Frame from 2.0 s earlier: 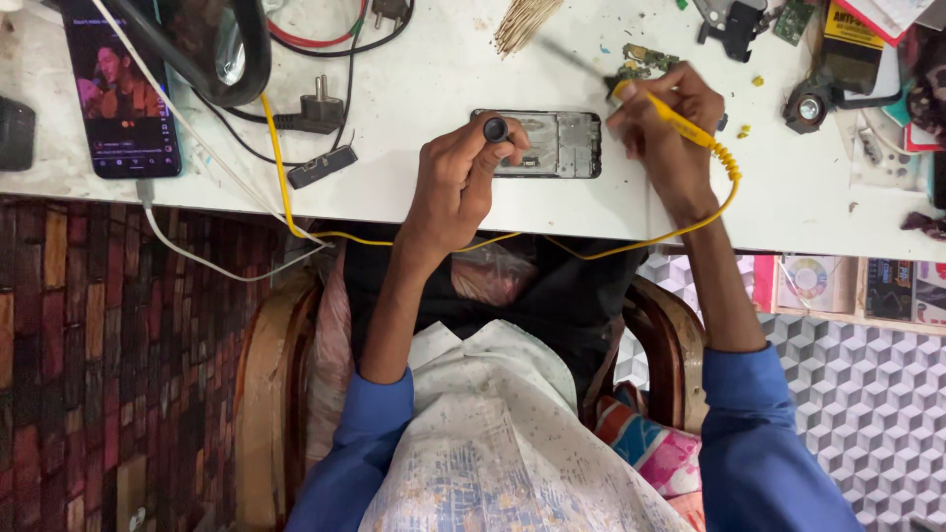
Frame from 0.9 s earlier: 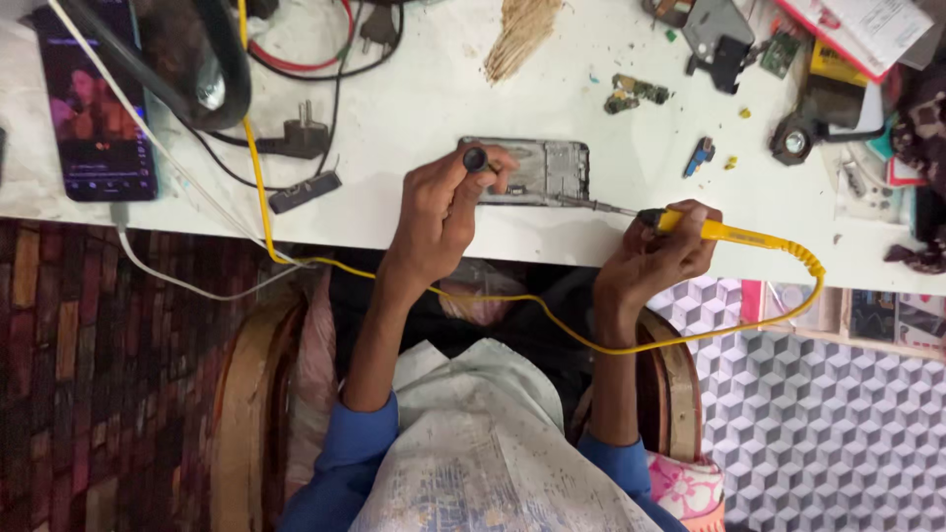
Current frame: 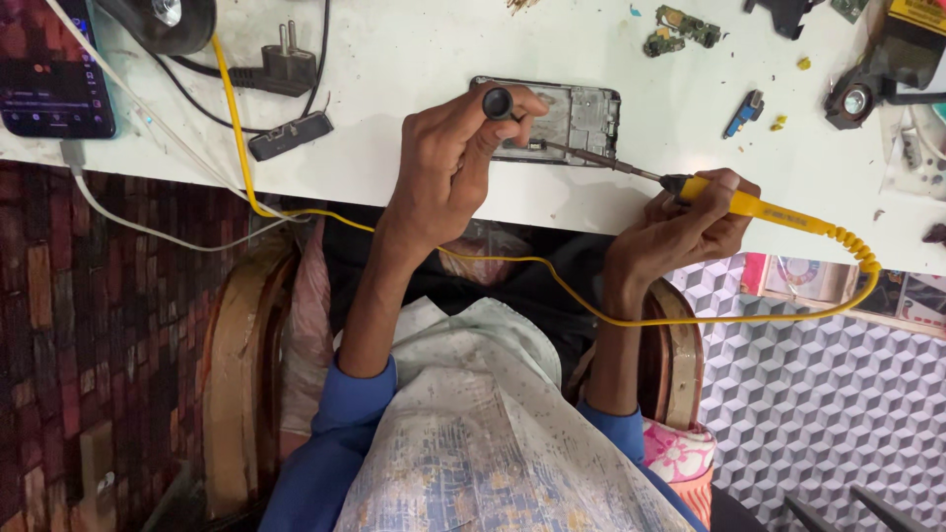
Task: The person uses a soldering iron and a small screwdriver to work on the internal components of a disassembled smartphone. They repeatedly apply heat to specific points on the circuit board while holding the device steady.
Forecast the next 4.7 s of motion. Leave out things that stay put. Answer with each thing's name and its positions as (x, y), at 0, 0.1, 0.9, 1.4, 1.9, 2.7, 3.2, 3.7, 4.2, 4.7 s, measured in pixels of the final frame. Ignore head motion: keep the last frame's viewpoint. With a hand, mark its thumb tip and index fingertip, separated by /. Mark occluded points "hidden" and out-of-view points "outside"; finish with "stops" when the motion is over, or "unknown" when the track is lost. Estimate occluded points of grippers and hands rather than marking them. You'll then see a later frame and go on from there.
yellow soldering iron: (701, 191) (700, 189) (703, 189) (688, 173) (687, 111) (689, 103) (688, 128) (692, 133) (713, 137) (778, 144)
small green and black screwdriver: (498, 108) (503, 111) (504, 109) (508, 109) (506, 109) (511, 108) (505, 103) (507, 96) (507, 99) (507, 90)
left hand: (513, 115)/(539, 101) (519, 121)/(545, 104) (515, 118)/(541, 107) (516, 123)/(537, 114) (513, 124)/(530, 120) (510, 121)/(528, 122) (510, 123)/(528, 111) (514, 118)/(533, 111) (514, 129)/(535, 116) (511, 111)/(530, 106)
right hand: (739, 180)/(701, 191) (740, 181)/(701, 195) (736, 180)/(702, 196) (687, 156)/(685, 158) (673, 94)/(710, 129) (676, 87)/(685, 139) (678, 96)/(674, 128) (676, 97)/(676, 156) (703, 113)/(712, 160) (786, 144)/(760, 148)

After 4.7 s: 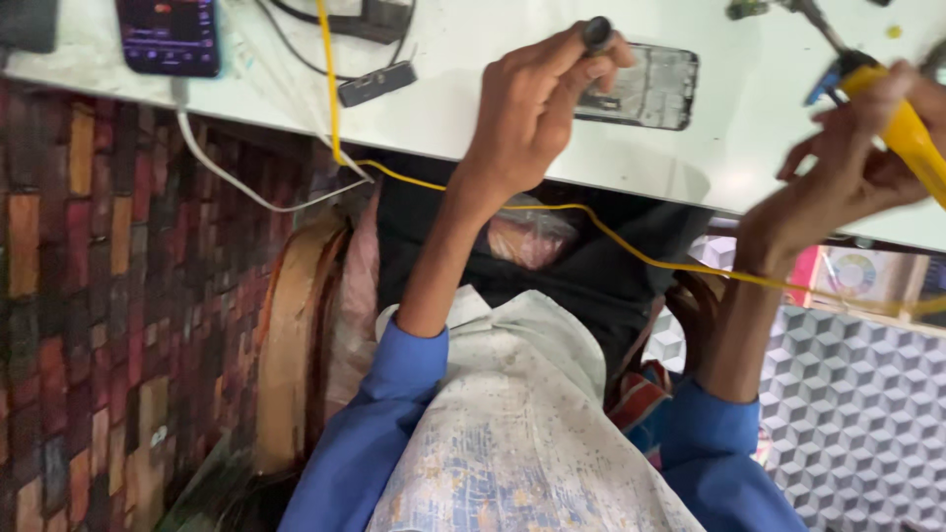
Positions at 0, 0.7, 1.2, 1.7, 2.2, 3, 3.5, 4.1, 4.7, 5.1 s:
yellow soldering iron: (879, 98) (762, 29) (821, 30) (837, 57) (792, 47) (776, 50) (779, 58) (816, 90) (824, 163) (785, 180)
small green and black screwdriver: (596, 38) (597, 43) (591, 31) (546, 35) (506, 39) stops
right hand: (892, 94)/(856, 105) outside/(757, 22) outside/(782, 5) (815, 10)/(805, 17) (798, 39)/(780, 36) (796, 38)/(778, 53) (790, 53)/(777, 60) (811, 83)/(809, 100) (864, 166)/(814, 157) (835, 166)/(792, 173)

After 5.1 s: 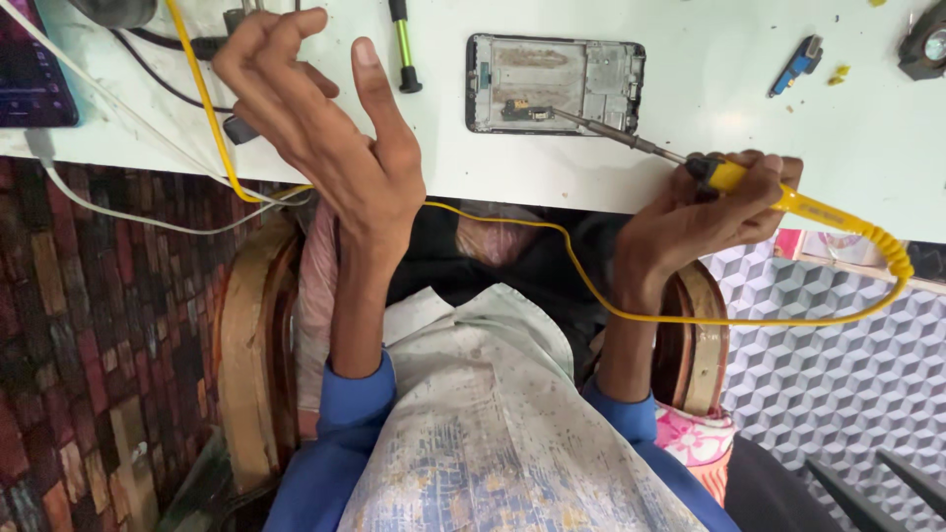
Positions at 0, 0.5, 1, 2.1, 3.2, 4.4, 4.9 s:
yellow soldering iron: (739, 182) (743, 156) (755, 169) (759, 135) (715, 112) (659, 133) (660, 123)
left hand: (364, 46)/(319, 13) (354, 66)/(311, 34) (357, 73)/(294, 44) (371, 88)/(246, 79) (371, 84)/(276, 54) (466, 63)/(444, 43) (464, 64)/(418, 10)
right hand: (790, 169)/(747, 173) (799, 144)/(754, 143) (829, 149)/(772, 158) (838, 101)/(778, 128) (766, 72)/(744, 87) (607, 99)/(633, 109) (599, 94)/(633, 130)

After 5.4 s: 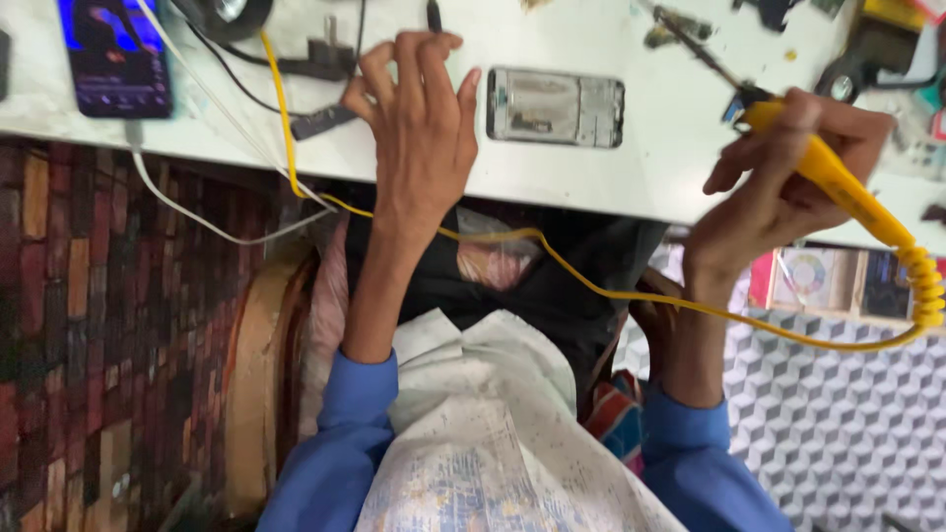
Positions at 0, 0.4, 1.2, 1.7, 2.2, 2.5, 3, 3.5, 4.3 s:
yellow soldering iron: (783, 133) (702, 29) (675, 43) (669, 39) (718, 96) (755, 91) (736, 127) (724, 138) (705, 126)
small green and black screwdriver: (433, 16) (433, 16) (433, 16) (433, 16) (433, 16) (460, 50) (491, 58) (533, 81) (532, 94)
left hand: (478, 80)/(453, 42) (470, 80)/(444, 27) (453, 75)/(427, 47) (455, 76)/(429, 47) (469, 82)/(431, 81) (451, 74)/(431, 62) (463, 24)/(483, 11) (539, 44)/(547, 41) (526, 77)/(534, 86)
right hand: (793, 107)/(784, 114) (702, 4)/(699, 16) (679, 11)/(673, 35) (674, 10)/(666, 29) (703, 95)/(719, 72) (755, 90)/(761, 71) (780, 117)/(732, 123) (770, 122)/(729, 125) (740, 114)/(706, 116)

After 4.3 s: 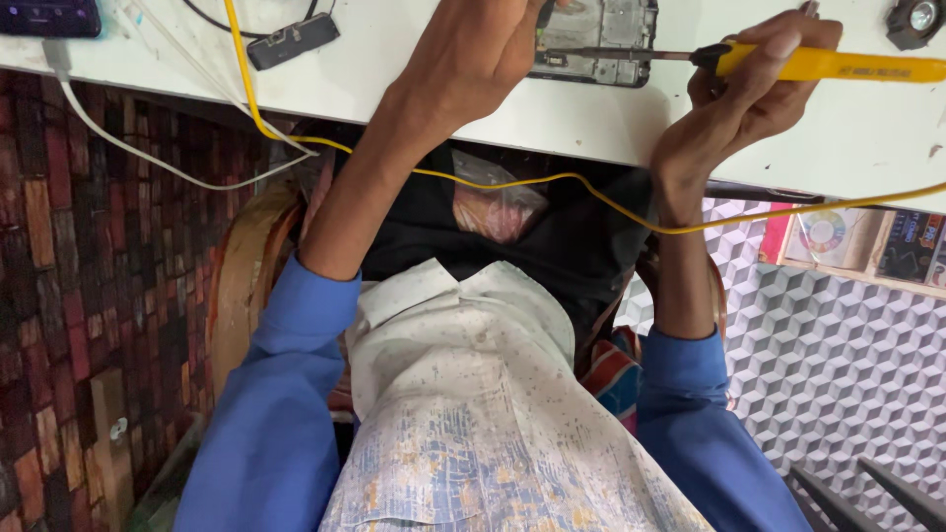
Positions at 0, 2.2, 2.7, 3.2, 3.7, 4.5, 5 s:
yellow soldering iron: (751, 61) (734, 12) outside (721, 18) (728, 46) outside outside
small green and black screwdriver: (544, 15) hidden hidden hidden (536, 14) outside outside
right hand: (798, 45)/(753, 48) outside (729, 23)/(718, 35) (720, 4)/(720, 37) (707, 8)/(709, 47) outside outside

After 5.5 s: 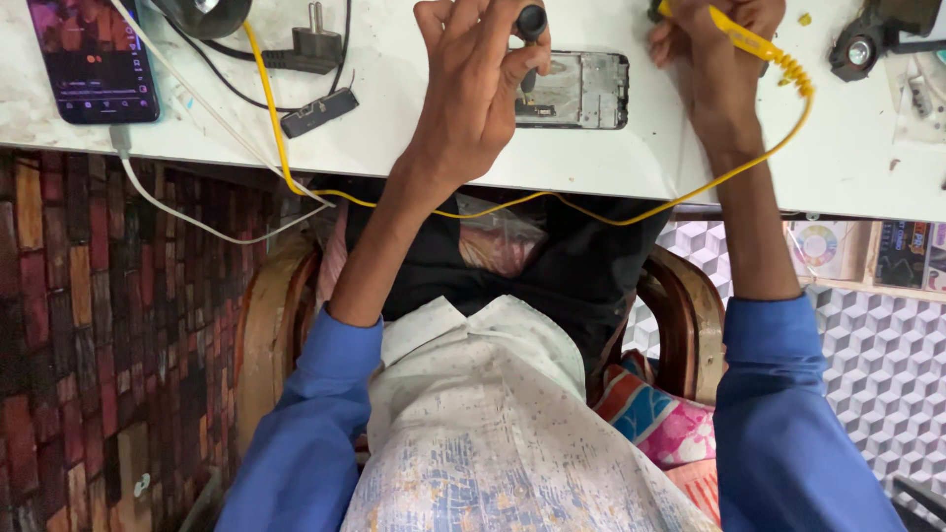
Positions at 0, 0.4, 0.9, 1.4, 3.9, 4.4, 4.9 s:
yellow soldering iron: (704, 15) (703, 25) (751, 46) (730, 104) (710, 124) (675, 101) (677, 90)
small green and black screwdriver: (529, 53) (527, 53) (527, 47) (487, 41) (464, 86) stops
left hand: (539, 37)/outside (534, 36)/(546, 9) (530, 39)/(537, 26) (505, 41)/(509, 35) unknown
right hand: outside/(673, 11) (670, 3)/(666, 16) (732, 37)/(764, 17) (762, 84)/(728, 96) (739, 111)/(717, 118) (676, 61)/(679, 67) (659, 47)/(660, 89)

